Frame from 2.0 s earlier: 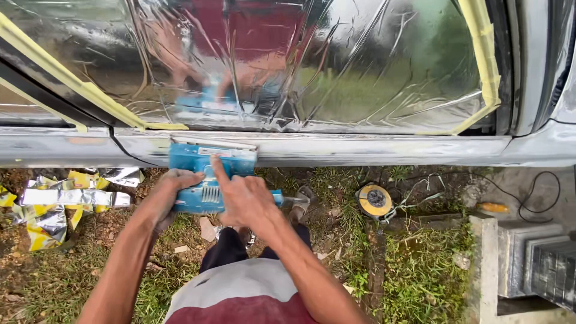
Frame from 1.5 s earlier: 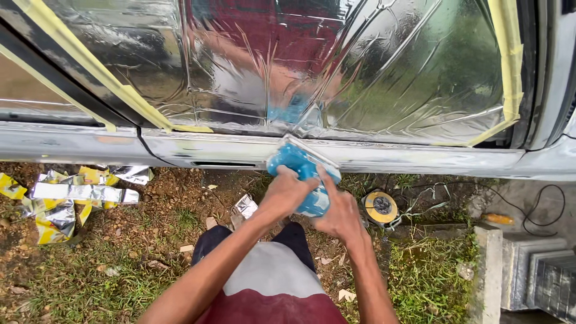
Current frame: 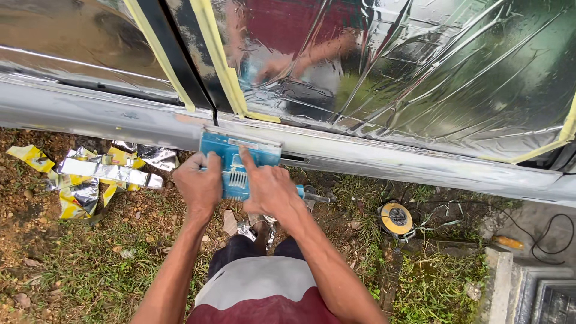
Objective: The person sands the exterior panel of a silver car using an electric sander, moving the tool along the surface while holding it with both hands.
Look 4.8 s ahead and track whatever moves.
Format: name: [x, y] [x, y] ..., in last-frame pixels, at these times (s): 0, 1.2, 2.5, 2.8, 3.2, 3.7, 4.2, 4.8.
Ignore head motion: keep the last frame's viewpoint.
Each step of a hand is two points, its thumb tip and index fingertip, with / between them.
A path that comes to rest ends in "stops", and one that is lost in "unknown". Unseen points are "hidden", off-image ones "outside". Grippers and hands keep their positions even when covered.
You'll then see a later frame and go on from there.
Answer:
blue electric sander: [239, 167] [251, 150] [221, 163] [248, 163] [255, 164] [218, 162] [218, 160] [222, 163]
left hand: [215, 156]/[217, 177] [245, 148]/[238, 162] [233, 183]/[234, 181] [264, 188]/[265, 182] [262, 178]/[263, 179] [218, 152]/[222, 167] [217, 156]/[217, 167] [221, 172]/[231, 178]
right hand: [255, 197]/[245, 150] [246, 202]/[263, 151] [213, 201]/[238, 164] [226, 195]/[255, 175] [249, 205]/[272, 166] [236, 196]/[218, 149] [238, 195]/[216, 151] [245, 194]/[224, 146]

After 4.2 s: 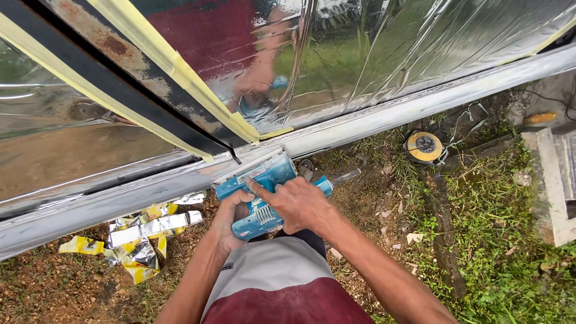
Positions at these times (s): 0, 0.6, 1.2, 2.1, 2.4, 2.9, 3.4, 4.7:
blue electric sander: [259, 194] [262, 193] [252, 192] [264, 192] [272, 191] [269, 186] [322, 166] [283, 187]
left hand: [258, 193]/[262, 201] [264, 201]/[273, 199] [257, 197]/[266, 195] [272, 194]/[277, 197] [278, 192]/[283, 195] [272, 186]/[276, 190] [326, 164]/[324, 172] [281, 189]/[287, 187]
right hand: [293, 217]/[252, 186] [299, 214]/[257, 179] [290, 214]/[246, 174] [301, 213]/[263, 172] [307, 212]/[271, 171] [305, 206]/[263, 170] [361, 186]/[316, 149] [316, 211]/[275, 166]

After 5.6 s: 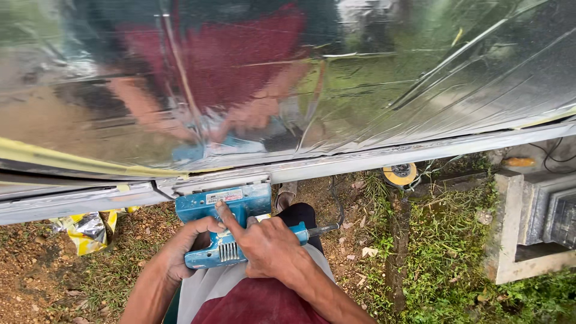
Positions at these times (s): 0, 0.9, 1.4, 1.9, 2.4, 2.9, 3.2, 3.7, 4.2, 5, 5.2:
blue electric sander: [227, 224] [304, 207] [241, 219] [197, 228] [236, 224] [299, 212] [328, 207] [262, 218] [222, 226] [355, 200] [378, 198]
left hand: [224, 227]/[235, 221] [306, 210]/[309, 210] [241, 221]/[249, 220] [198, 233]/[207, 225] [237, 227]/[243, 222] [303, 217]/[300, 212] [348, 204]/[329, 205] [267, 221]/[259, 222] [220, 232]/[227, 228] [383, 199]/[348, 201] [402, 199]/[372, 201]
right hand: [256, 262]/[220, 204] [333, 244]/[299, 189] [267, 259]/[235, 198] [225, 269]/[191, 210] [258, 265]/[231, 207] [325, 246]/[295, 194] [358, 235]/[328, 187] [291, 250]/[258, 199] [249, 266]/[216, 212] [383, 228]/[363, 183] [406, 224]/[379, 182]

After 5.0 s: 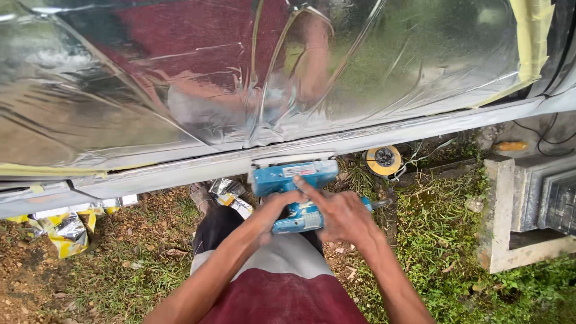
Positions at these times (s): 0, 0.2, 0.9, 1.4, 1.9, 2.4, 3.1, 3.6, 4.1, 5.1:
blue electric sander: [298, 194] [323, 191] [252, 205] [171, 220] [153, 229] [259, 205] [246, 203] [156, 225] [178, 223] [257, 199]
left hand: [321, 192]/[298, 196] [343, 191]/[322, 194] [252, 206]/[247, 208] [168, 227]/[183, 230] [157, 232]/[169, 228] [271, 202]/[258, 202] [256, 202]/[257, 203] [158, 223]/[174, 220] [189, 215]/[198, 212] [259, 191]/[268, 192]
right hand: [329, 223]/[300, 176] [352, 218]/[321, 174] [281, 236]/[245, 189] [198, 262]/[159, 209] [182, 264]/[141, 217] [287, 239]/[254, 190] [276, 240]/[239, 186] [183, 259]/[136, 210] [210, 258]/[170, 202] [290, 227]/[258, 184]

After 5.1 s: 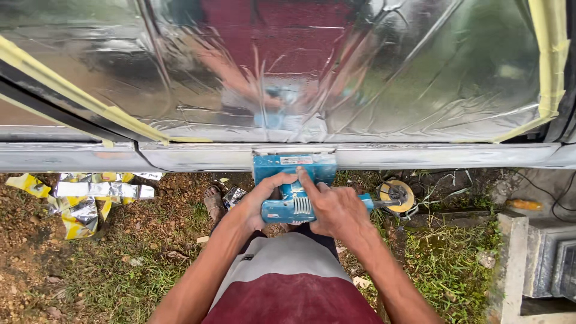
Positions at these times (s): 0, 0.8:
blue electric sander: [295, 186] [186, 195]
left hand: [300, 177]/[303, 184] [187, 178]/[197, 187]
right hand: [321, 217]/[299, 171] [207, 228]/[187, 178]

